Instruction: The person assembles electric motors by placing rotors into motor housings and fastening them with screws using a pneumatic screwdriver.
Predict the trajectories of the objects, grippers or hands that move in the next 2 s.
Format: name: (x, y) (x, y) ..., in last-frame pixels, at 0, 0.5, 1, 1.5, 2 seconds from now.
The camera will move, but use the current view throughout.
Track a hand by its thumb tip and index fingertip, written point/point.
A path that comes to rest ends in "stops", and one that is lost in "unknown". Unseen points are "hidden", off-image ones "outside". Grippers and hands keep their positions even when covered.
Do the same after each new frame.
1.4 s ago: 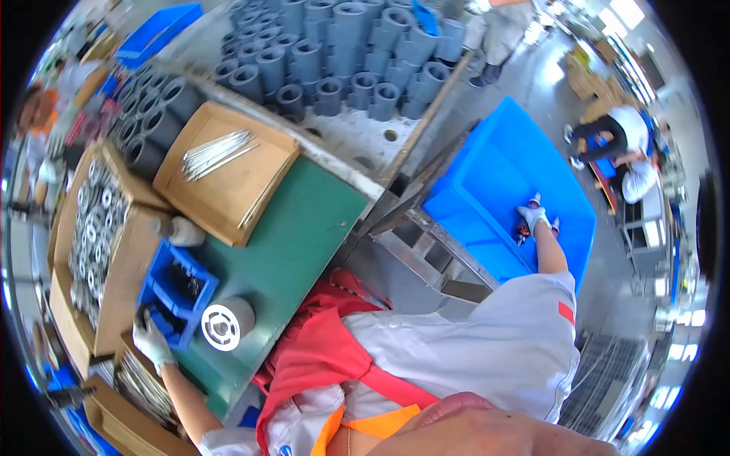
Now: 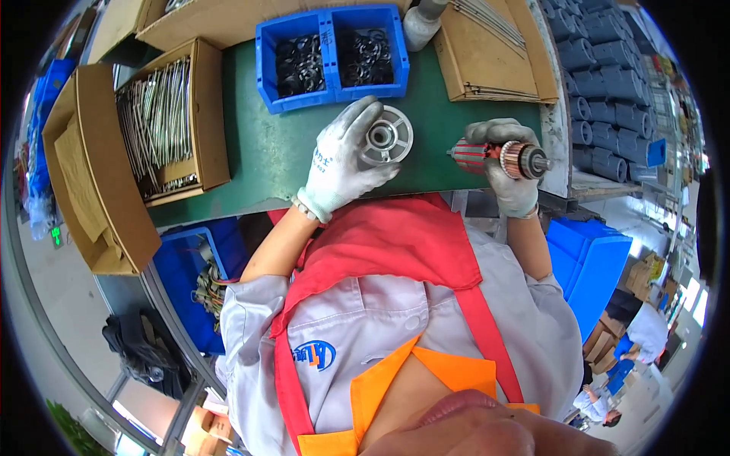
motor rotor with copper windings: (519, 160) (425, 100) (423, 94) (406, 97) hidden
gray motor housing with metal end cap: (384, 136) (366, 133) (348, 132) (384, 119) hidden
left hand: (391, 173)/(379, 110) (392, 157)/(384, 113) (402, 151)/(393, 107) (447, 138)/(419, 80) (406, 141)/(398, 116)
right hand: (484, 162)/(495, 133) (402, 129)/(406, 89) (418, 126)/(413, 66) (450, 17)/outside unknown

